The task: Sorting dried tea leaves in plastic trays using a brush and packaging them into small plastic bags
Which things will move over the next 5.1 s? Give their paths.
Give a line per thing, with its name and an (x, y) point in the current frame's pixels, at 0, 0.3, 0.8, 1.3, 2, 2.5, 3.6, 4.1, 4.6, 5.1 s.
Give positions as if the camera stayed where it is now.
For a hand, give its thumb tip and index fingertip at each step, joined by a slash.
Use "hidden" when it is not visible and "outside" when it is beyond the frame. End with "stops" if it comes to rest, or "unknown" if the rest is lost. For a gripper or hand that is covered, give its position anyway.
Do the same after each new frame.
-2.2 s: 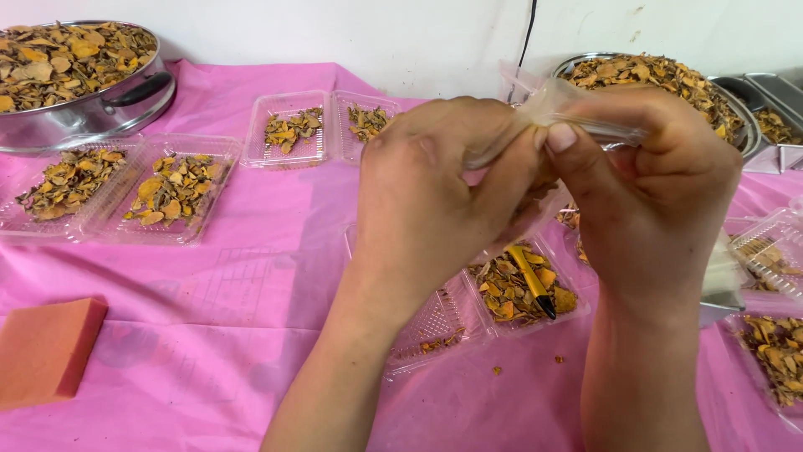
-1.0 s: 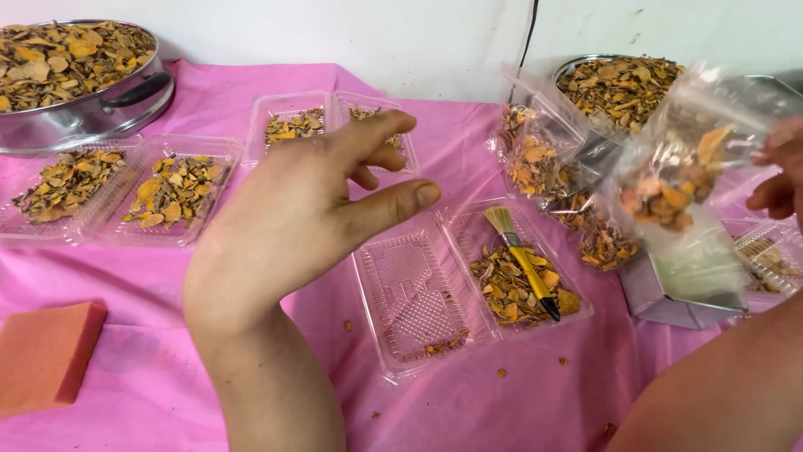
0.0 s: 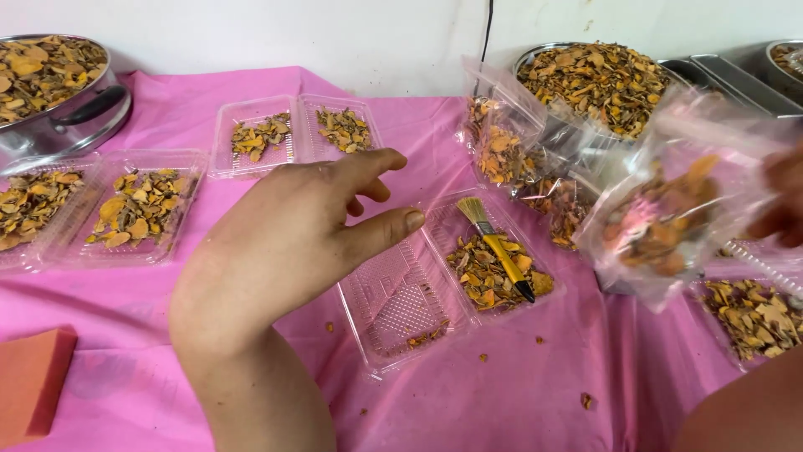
small zip bag of dried orange slices: (668, 203) (622, 257) (628, 255) stops
yellow-handled brush: (497, 250) (497, 250) (497, 250) (497, 250) (497, 250) (497, 250) (474, 253) (492, 241) (478, 275) (513, 264)
clear clamshell tray with one side mostly empty: (447, 276) (447, 276) (447, 276) (447, 276) (441, 276) (412, 262) (410, 263) (403, 251) (393, 259) (388, 264)
small dried brown fragment: (586, 401) (586, 401) (586, 401) (591, 398) (571, 294) (548, 285) hidden hidden hidden hidden
left hand: (410, 224)/(401, 165) (415, 234)/(407, 171) (426, 265)/(417, 182) (394, 277)/(382, 180) (368, 264)/(346, 221) (305, 250)/(315, 213) (433, 292)/(419, 279) (413, 280)/(402, 266) (397, 285)/(386, 271) (415, 267)/(415, 256)
right hand: (748, 177)/(729, 207) (649, 266)/(681, 237) (635, 376)/(631, 365) (602, 416)/(589, 397) (584, 305)/(579, 283) (560, 282)/(550, 265) (478, 280)/(479, 252) (503, 232)/(505, 216) (485, 252)/(480, 239) (524, 238)/(516, 229)

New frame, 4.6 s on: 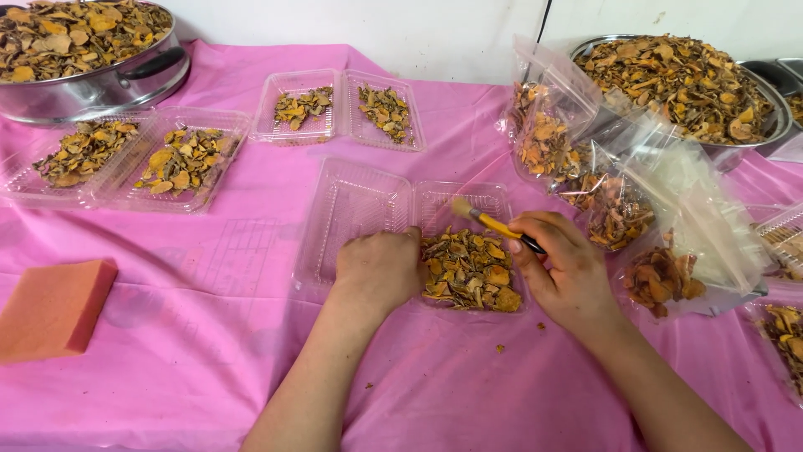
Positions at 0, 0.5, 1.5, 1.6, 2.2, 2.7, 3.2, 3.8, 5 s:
yellow-handled brush: (497, 226) (532, 212) (531, 231) (527, 230) (510, 245) (516, 247) (535, 233) (550, 236) (557, 247)
left hand: (415, 265)/(406, 251) (436, 251)/(437, 240) (442, 233)/(449, 213) (444, 235)/(450, 214) (423, 225)/(441, 216) (393, 204)/(407, 182) (432, 255)/(428, 247) (424, 220)/(427, 231) (429, 274)/(423, 261)
right hand: (511, 238)/(507, 224) (555, 226)/(547, 217) (569, 230)/(557, 223) (568, 231)/(557, 223) (546, 268)/(550, 249) (526, 252)/(530, 243) (547, 242)/(552, 235) (571, 271)/(573, 252) (552, 261)/(551, 250)

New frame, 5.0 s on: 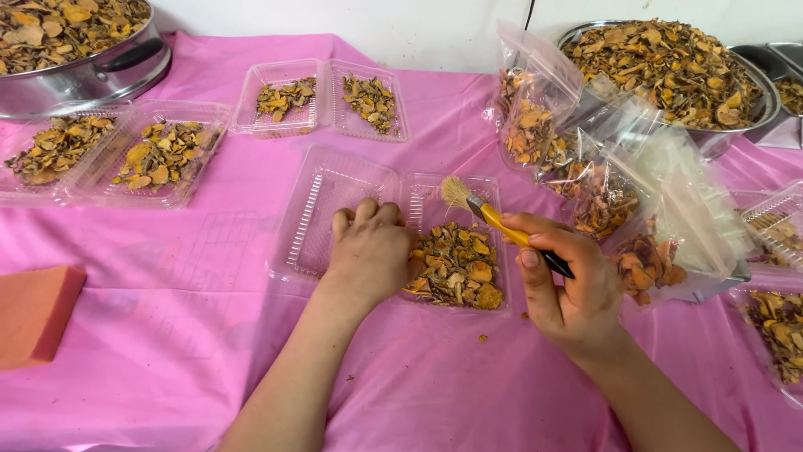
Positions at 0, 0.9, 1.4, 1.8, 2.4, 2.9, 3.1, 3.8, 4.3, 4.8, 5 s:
yellow-handled brush: (502, 225) (497, 248) (503, 232) (505, 230) (476, 236) (498, 230) (497, 234) (509, 245) (501, 237) (478, 255) (480, 242)
left hand: (415, 265)/(409, 252) (404, 209)/(418, 198) (368, 214)/(385, 193) (433, 231)/(431, 236) (397, 185)/(409, 189) (406, 276)/(413, 261) (415, 243)/(406, 251) (409, 201)/(412, 200) (408, 259)/(408, 242) (409, 201)/(416, 196) (408, 198)/(419, 188)
right hand: (531, 248)/(532, 238) (532, 279)/(535, 256) (528, 267)/(535, 247) (531, 266)/(538, 247) (509, 274)/(514, 264) (521, 262)/(525, 250) (531, 276)/(532, 255) (538, 290)/(539, 268) (526, 265)/(529, 254) (512, 280)/(516, 268) (511, 277)/(514, 264)

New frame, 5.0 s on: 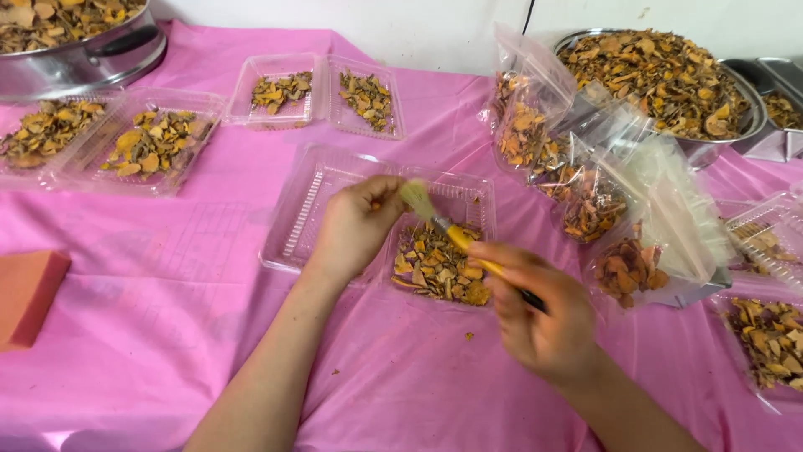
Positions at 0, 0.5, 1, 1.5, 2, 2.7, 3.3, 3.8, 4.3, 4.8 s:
yellow-handled brush: (469, 245) (488, 235) (491, 245) (503, 226) (507, 223) (500, 217) (508, 221) (482, 244) (463, 231) (587, 175)
left hand: (400, 200)/(412, 190) (398, 268)/(396, 254) (393, 213)/(397, 224) (390, 238)/(387, 216) (372, 237)/(374, 209) (456, 249)/(453, 242) (422, 214)/(427, 200) (408, 207)/(424, 194) (387, 192)/(393, 176) (391, 214)/(389, 213)
right hand: (499, 280)/(502, 268) (508, 265)/(513, 254) (512, 290)/(517, 271) (523, 262)/(533, 246) (527, 256)/(536, 239) (517, 227)/(521, 220) (538, 249)/(540, 235) (517, 265)/(519, 243) (501, 279)/(502, 261) (600, 203)/(612, 183)

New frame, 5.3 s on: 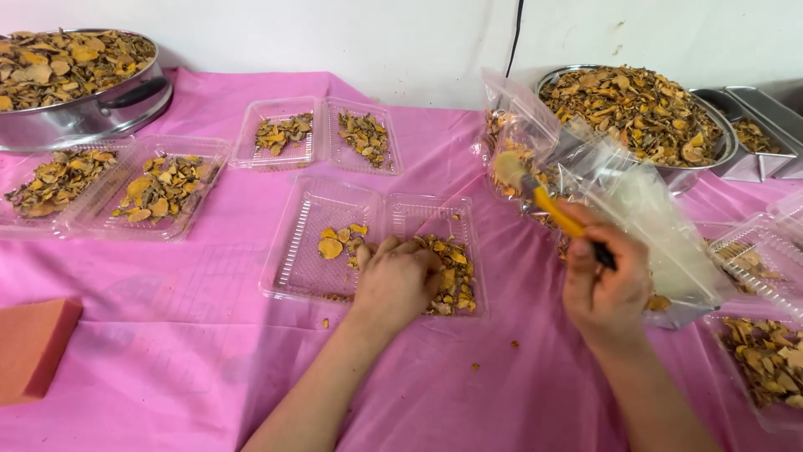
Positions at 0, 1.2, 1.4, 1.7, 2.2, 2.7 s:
yellow-handled brush: (553, 210) (475, 254) (477, 255) (505, 240) (485, 263) (487, 249)
left hand: (435, 272)/(430, 277) (392, 230)/(405, 215) (374, 208)/(386, 197) (377, 234)/(374, 240) (403, 234)/(406, 245) (368, 191)/(368, 192)
right hand: (577, 244)/(589, 222) (506, 325)/(511, 314) (500, 302)/(502, 285) (533, 287)/(539, 272) (516, 306)/(517, 288) (512, 289)/(512, 276)

